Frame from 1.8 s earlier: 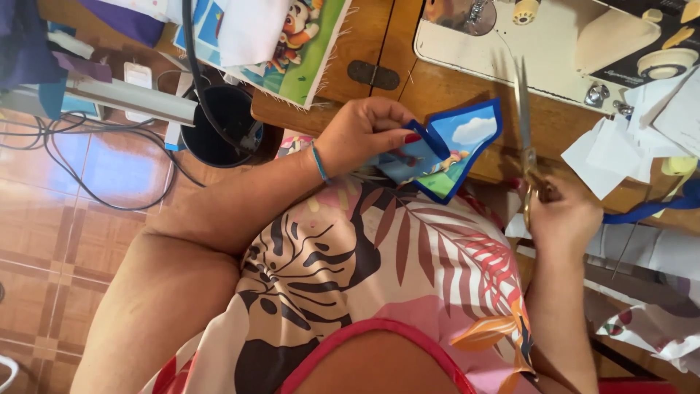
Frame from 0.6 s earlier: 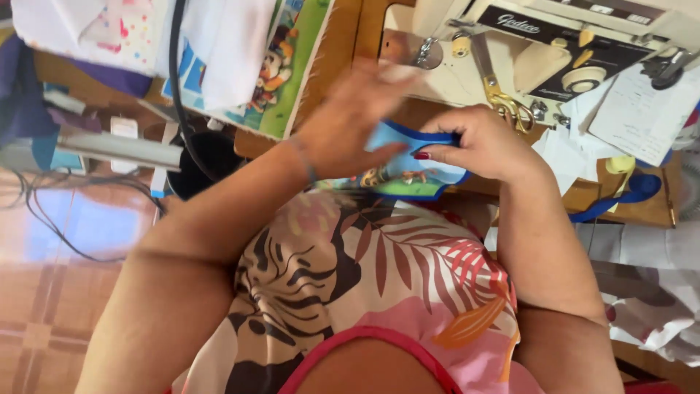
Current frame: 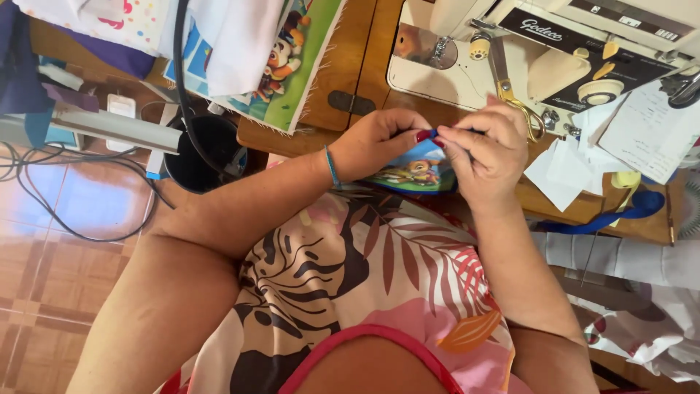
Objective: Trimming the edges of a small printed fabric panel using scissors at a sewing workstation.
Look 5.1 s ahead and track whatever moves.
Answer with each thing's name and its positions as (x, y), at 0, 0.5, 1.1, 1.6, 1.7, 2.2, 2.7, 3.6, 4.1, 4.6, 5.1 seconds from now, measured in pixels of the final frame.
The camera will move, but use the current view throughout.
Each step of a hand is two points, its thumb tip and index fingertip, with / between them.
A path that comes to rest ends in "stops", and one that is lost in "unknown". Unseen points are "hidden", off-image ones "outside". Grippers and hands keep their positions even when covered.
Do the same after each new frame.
cartoon fabric panel with blue binding: (410, 166) (405, 162) (406, 164) (403, 167) (406, 168) (403, 166) (405, 169) (395, 122) (397, 108) stops
left hand: (423, 125)/(430, 140) (415, 123)/(422, 135) (423, 142)/(424, 136) (417, 147)/(420, 144) (414, 147)/(419, 145) (408, 145)/(411, 145) (422, 149)/(426, 153) (372, 76)/(375, 46) unknown
right hand: (435, 138)/(440, 129) (470, 132)/(473, 136) (446, 141)/(441, 140) (449, 145)/(443, 145) (453, 142)/(446, 143) (506, 128)/(500, 128) (514, 156)/(521, 104) (488, 87)/(495, 57) (459, 90)/(449, 69) (476, 136)/(468, 131) (474, 136)/(468, 132)

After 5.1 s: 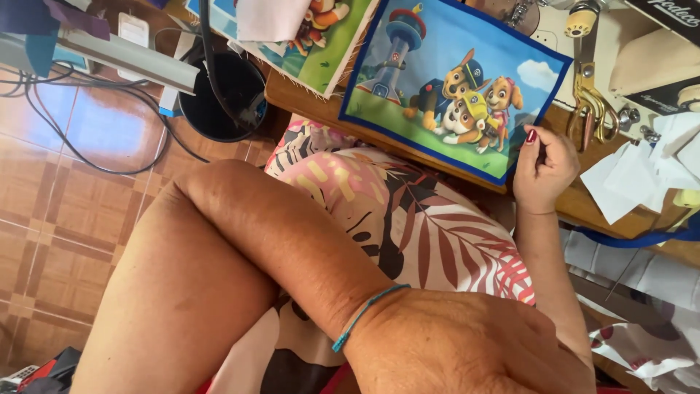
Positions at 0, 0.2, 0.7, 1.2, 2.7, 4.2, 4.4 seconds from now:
cartoon fabric panel with blue binding: (454, 90) (454, 90) (454, 90) (454, 90) (452, 93) hidden outside
left hand: outside outside outside (342, 113)/(332, 121) (416, 98)/(415, 26) unknown
right hand: (536, 132)/(528, 126) (537, 133)/(529, 126) (538, 132)/(529, 125) (510, 181)/(507, 175) (474, 125)/(519, 74) (521, 123)/(522, 112) (519, 122)/(521, 112)

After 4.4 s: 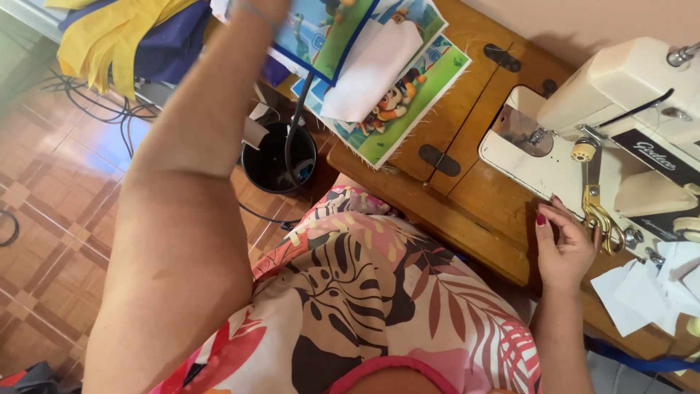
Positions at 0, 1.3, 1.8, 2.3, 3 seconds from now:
cartoon fabric panel with blue binding: (323, 27) (300, 38) stops
cartoon fabric panel with frayed edges: (394, 96) (414, 88) (407, 67) (398, 36) (451, 168)
folded white fabric piece: (370, 69) (372, 69) (372, 63) (373, 55) (370, 63)
second cartoon fabric panel with white margin: (416, 22) (416, 22) (420, 26) (426, 32) (422, 62)
left hand: (374, 33)/(353, 25) (407, 114)/(401, 117) unknown
right hand: (540, 219)/(542, 211) (537, 221)/(536, 213) (540, 221)/(539, 215) (536, 219)/(535, 214) (502, 216)/(518, 189)

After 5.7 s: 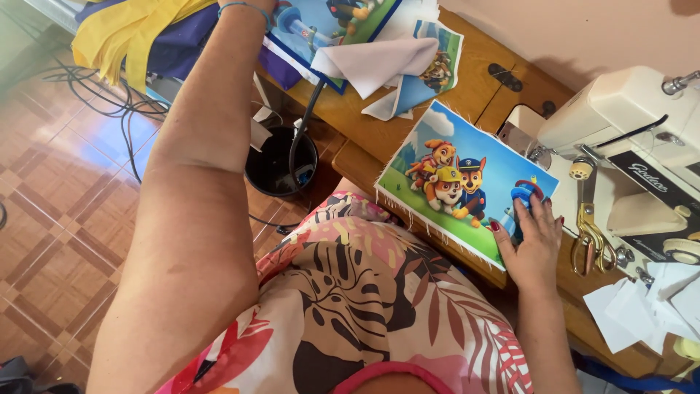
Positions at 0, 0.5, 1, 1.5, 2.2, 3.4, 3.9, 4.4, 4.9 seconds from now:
cartoon fabric panel with blue binding: hidden hidden (327, 43) (290, 60) stops
cartoon fabric panel with frayed edges: (465, 181) (465, 181) (465, 181) (465, 181) (465, 181) (477, 184) (463, 183) (453, 188) (450, 185)
right hand: (495, 224)/(517, 202) (496, 225)/(516, 202) (495, 226)/(516, 203) (498, 227)/(519, 200) (593, 274)/(594, 259) (501, 225)/(515, 197) (472, 245)/(486, 204) (583, 255)/(589, 243) (578, 264)/(595, 244)

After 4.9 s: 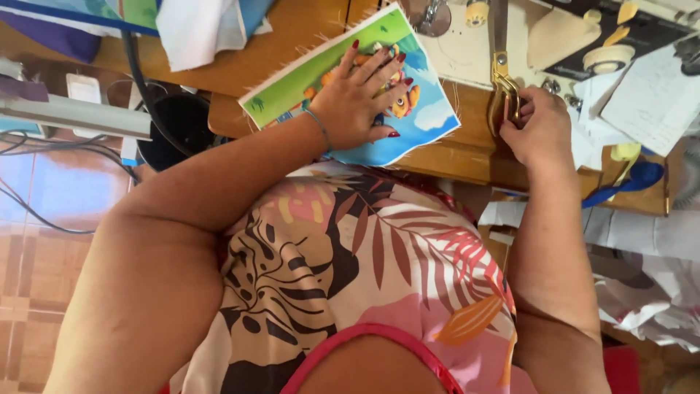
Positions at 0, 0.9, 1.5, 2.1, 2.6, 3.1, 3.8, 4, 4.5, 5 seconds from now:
gold-handled scissors: (500, 66) (507, 216) (483, 181) (480, 183) (477, 185) (479, 185) (480, 186) (481, 189) (475, 182) (479, 188)
left hand: (396, 135)/(408, 84) (409, 132)/(428, 111) (412, 130)/(433, 122) (415, 124)/(403, 56) (417, 139)/(412, 70) (417, 139)/(410, 69) (418, 138)/(411, 69) (417, 138)/(411, 70) (414, 142)/(409, 73) (416, 148)/(411, 74)
right hand: (508, 123)/(519, 94) (509, 262)/(508, 235) (478, 220)/(471, 200) (478, 224)/(480, 200) (474, 222)/(480, 197) (475, 219)/(479, 200) (476, 220)/(479, 203) (475, 224)/(479, 208) (471, 215)/(476, 199) (472, 220)/(475, 210)

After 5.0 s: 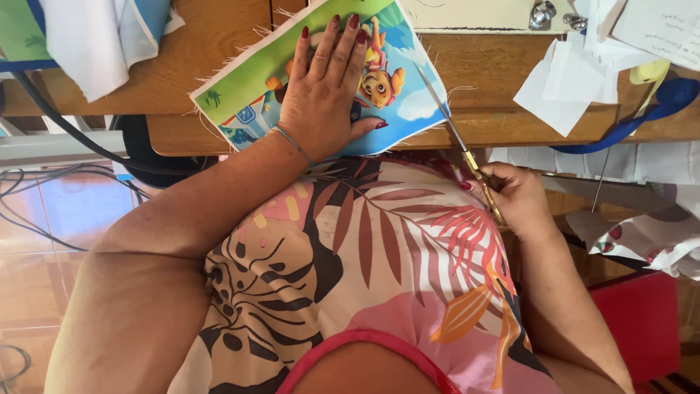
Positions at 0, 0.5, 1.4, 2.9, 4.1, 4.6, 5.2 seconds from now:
gold-handled scissors: (468, 156) (463, 150) (459, 146) (448, 136) (445, 131) (445, 129) (455, 143)
cartoon fabric panel with frayed edges: (326, 82) (327, 83) (328, 83) (329, 93) (327, 97) (326, 99) (331, 104)
left hand: (389, 124)/(366, 37) (386, 126)/(366, 40) (385, 130)/(368, 45) (387, 144)/(370, 60) (383, 146)/(370, 64) (381, 143)/(368, 65) (362, 86)/(350, 68)
right hand: (469, 187)/(472, 175) (466, 180)/(470, 165) (460, 177)/(468, 159) (450, 171)/(468, 154) (447, 164)/(465, 151) (448, 162)/(460, 153) (453, 172)/(469, 149)

